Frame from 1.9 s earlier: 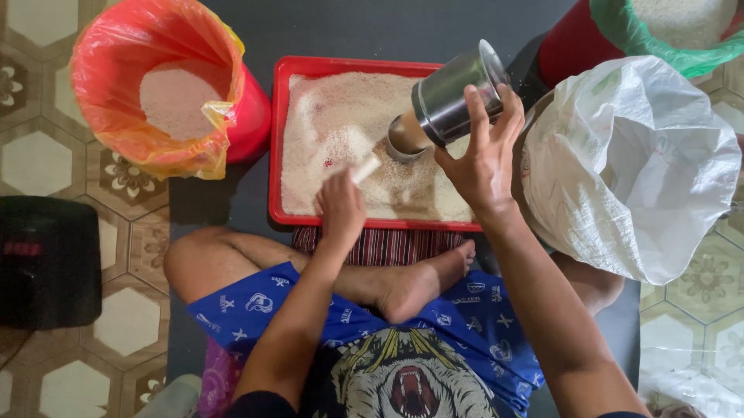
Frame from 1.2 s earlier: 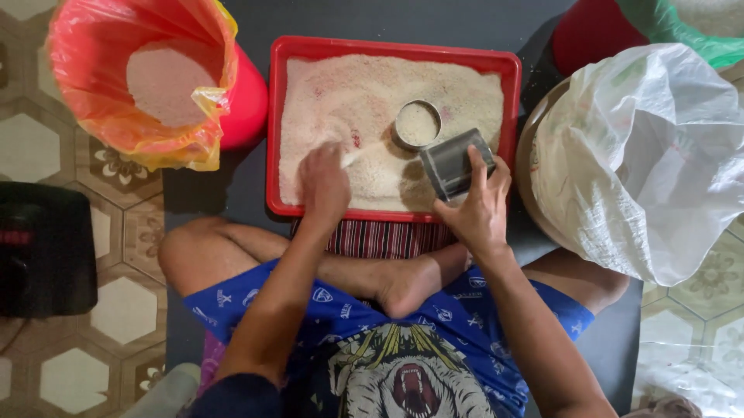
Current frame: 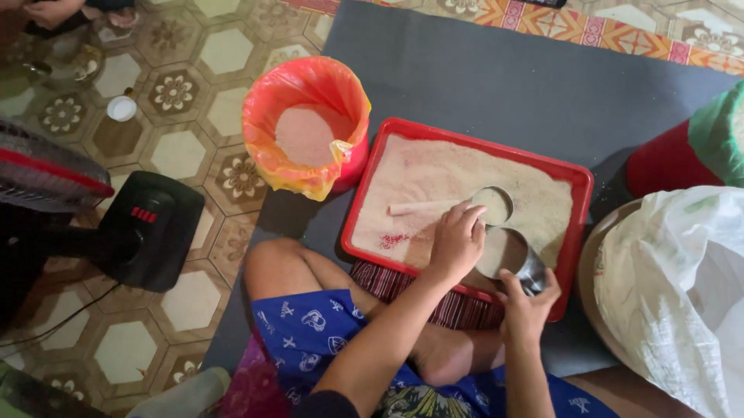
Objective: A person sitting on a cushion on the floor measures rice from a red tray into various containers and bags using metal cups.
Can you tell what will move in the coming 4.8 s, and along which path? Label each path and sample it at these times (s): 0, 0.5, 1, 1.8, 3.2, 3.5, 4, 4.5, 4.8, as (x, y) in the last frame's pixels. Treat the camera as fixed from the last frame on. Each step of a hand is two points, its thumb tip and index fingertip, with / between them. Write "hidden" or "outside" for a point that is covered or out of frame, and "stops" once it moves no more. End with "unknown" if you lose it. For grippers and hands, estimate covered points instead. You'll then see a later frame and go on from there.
large steel mug: (511, 258) (544, 237) (529, 217) (534, 264) (530, 270) stops
small steel measuring cup: (491, 207) (479, 224) (482, 226) (482, 226) (482, 226) (482, 226) (482, 226) (480, 219) (448, 177)
white leveling stick: (418, 208) (418, 208) (418, 208) (458, 192) (496, 236) (470, 274) (463, 271) stops
left hand: (480, 223)/(484, 208) (470, 241)/(468, 238) (415, 219)/(417, 211) (446, 212)/(441, 194) (453, 241)/(476, 226) (433, 275)/(453, 262) (492, 247)/(469, 193) (498, 239)/(470, 192) (473, 196)/(432, 149)
right hand: (505, 269)/(546, 268) (520, 260)/(589, 244) (502, 253)/(551, 211) (513, 304)/(556, 259) (503, 293)/(553, 256) stops

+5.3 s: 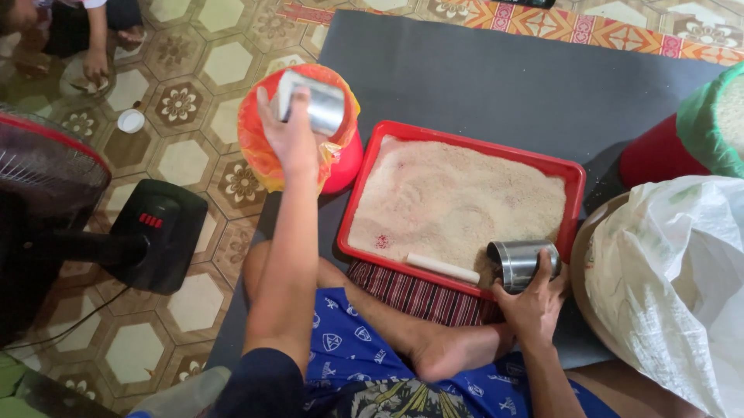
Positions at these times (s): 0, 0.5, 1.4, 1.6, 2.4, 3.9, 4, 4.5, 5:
large steel mug: (523, 264) (522, 263) (523, 250) (512, 237) (493, 208) (509, 214) (525, 206) (558, 187) (545, 176)
small steel measuring cup: (312, 104) (300, 114) (392, 181) (417, 218) (446, 212) (434, 182) (441, 182) (489, 200) (495, 202)
left hand: (300, 90)/(260, 88) (280, 95)/(273, 95) (393, 173)/(364, 153) (418, 207)/(391, 199) (463, 234)/(425, 204) (424, 194)/(399, 166) (432, 198)/(413, 167) (481, 235)/(496, 213) (448, 276)/(450, 259)
right hand: (497, 287)/(544, 249) (495, 284)/(545, 249) (484, 265)/(549, 242) (471, 247)/(535, 231) (470, 231)/(518, 199) (527, 224)/(519, 222) (542, 219)/(544, 206) (543, 205)/(618, 180) (512, 206)/(568, 166)

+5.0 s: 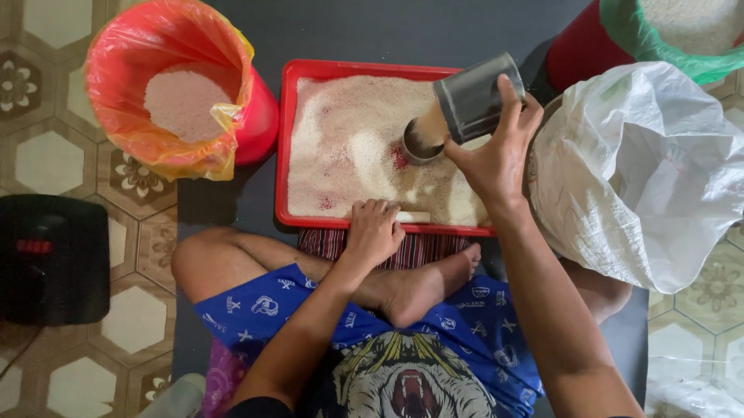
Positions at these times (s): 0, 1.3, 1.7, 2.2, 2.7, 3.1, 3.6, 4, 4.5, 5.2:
large steel mug: (478, 98) (478, 183) (463, 186) (471, 185) (422, 181) (432, 178) (456, 184) (469, 156) (457, 143) (474, 184)
small steel measuring cup: (421, 142) (421, 142) (421, 142) (421, 142) (421, 142) (421, 142) (421, 142) (411, 161) stops
white leveling stick: (400, 216) (342, 111) (355, 153) (348, 150) (348, 150) (348, 150) (348, 150) (348, 150) (348, 150) (352, 145)
left hand: (398, 222)/(398, 204) (339, 137)/(338, 109) (356, 171)/(366, 153) (332, 195)/(304, 186) (364, 185)/(361, 177) (419, 163)/(401, 161) (422, 158)/(419, 147) (394, 180)/(395, 173) (398, 180)/(403, 174) (349, 162)/(342, 152)
right hand: (449, 138)/(500, 81) (450, 222)/(505, 173) (438, 224)/(483, 169) (443, 210)/(489, 168) (388, 204)/(439, 174) (405, 197)/(455, 171) (457, 197)/(504, 189) (444, 185)/(509, 143) (432, 186)/(479, 129) (454, 223)/(494, 178)

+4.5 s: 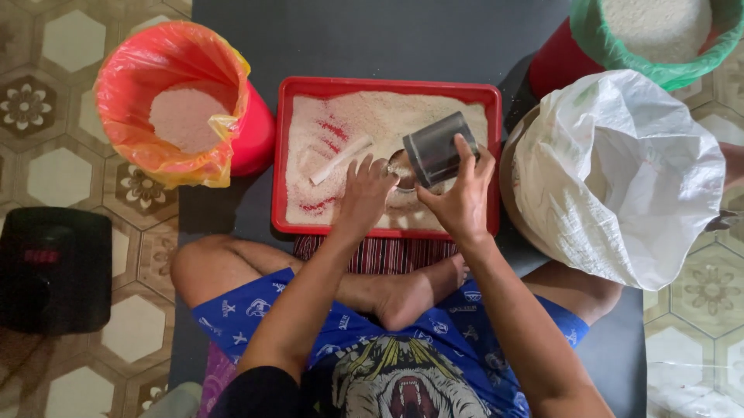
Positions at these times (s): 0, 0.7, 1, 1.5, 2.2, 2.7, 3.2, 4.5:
large steel mug: (441, 149) (459, 188) (439, 196) (460, 199) stops
small steel measuring cup: (402, 170) (403, 172) (403, 172) (403, 172) (403, 172) (403, 172) (401, 174) (204, 68)
white leveling stick: (339, 160) (344, 155) (346, 150) (402, 150) (400, 158) (406, 195) (386, 213) (386, 213)
left hand: (390, 188)/(394, 182) (343, 172)/(336, 163) (350, 169)/(342, 154) (390, 162)/(396, 149) (385, 170)/(392, 155) (385, 209)/(395, 188) (408, 206)/(385, 160) (176, 49)/(152, 55)
right hand: (419, 190)/(460, 134) (442, 226)/(477, 180) (429, 236)/(446, 185) (441, 233)/(476, 184) (439, 229)/(479, 183) (435, 221)/(486, 179) stops

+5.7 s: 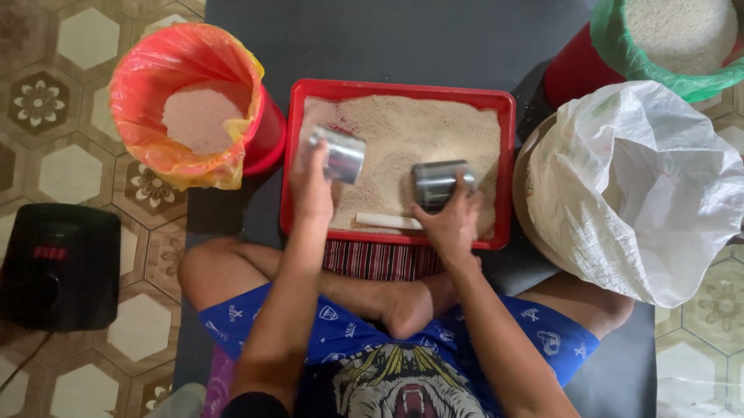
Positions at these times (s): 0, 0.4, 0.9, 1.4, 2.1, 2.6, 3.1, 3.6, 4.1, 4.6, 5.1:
large steel mug: (442, 183) (460, 150) (411, 157) (463, 135) (403, 171) (487, 120) (488, 121) (459, 117) (472, 138) (468, 208) (432, 203)
small steel measuring cup: (337, 154) (346, 188) (368, 171) (322, 190) (360, 162) (402, 145) (414, 182) stops
white leveling stick: (388, 221) (388, 221) (388, 221) (388, 221) (388, 221) (388, 221) (388, 221) (396, 231) (368, 208) (342, 186) (366, 174)
left hand: (329, 143)/(316, 134) (351, 178)/(320, 176) (384, 183)/(343, 162) (342, 207)/(293, 177) (384, 172)/(321, 144) (409, 165)/(414, 158) (412, 216)/(415, 206) (395, 238)/(400, 220) (329, 179)/(326, 161) (369, 189)/(381, 179) (370, 196)/(349, 198)
right hand: (410, 210)/(460, 172) (433, 180)/(481, 135) (392, 188)/(430, 142) (440, 162)/(486, 119) (408, 176)/(429, 167) (492, 141)/(533, 121) (465, 151)/(528, 103) (433, 155)/(476, 102) (451, 184)/(490, 130) (444, 238)/(488, 192) (401, 229)/(448, 197)

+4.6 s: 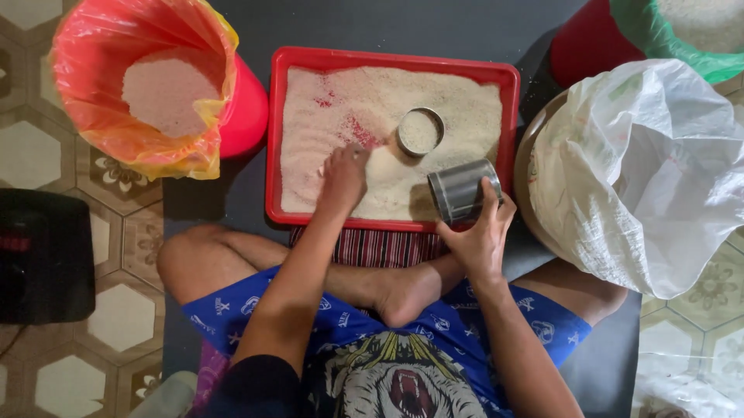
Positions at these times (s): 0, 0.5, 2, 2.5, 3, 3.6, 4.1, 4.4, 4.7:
large steel mug: (465, 193) (426, 185) (448, 134) (472, 145) (464, 193) stops
white leveling stick: (329, 170) (355, 158) (355, 158) (350, 166) (387, 144) (418, 181) (416, 134) (416, 172) (406, 210)
left hand: (359, 168)/(371, 157) (360, 177)/(337, 178) (345, 150)/(347, 128) (339, 179)/(336, 161) (374, 158)/(372, 134) (383, 182)/(405, 164) (387, 143)/(399, 124) (379, 174)/(400, 156) (378, 211)/(394, 198)
right hand: (438, 223)/(487, 176) (393, 212)/(444, 179) (430, 176)/(472, 117) (452, 191)/(490, 148) (448, 228)/(482, 180) stops

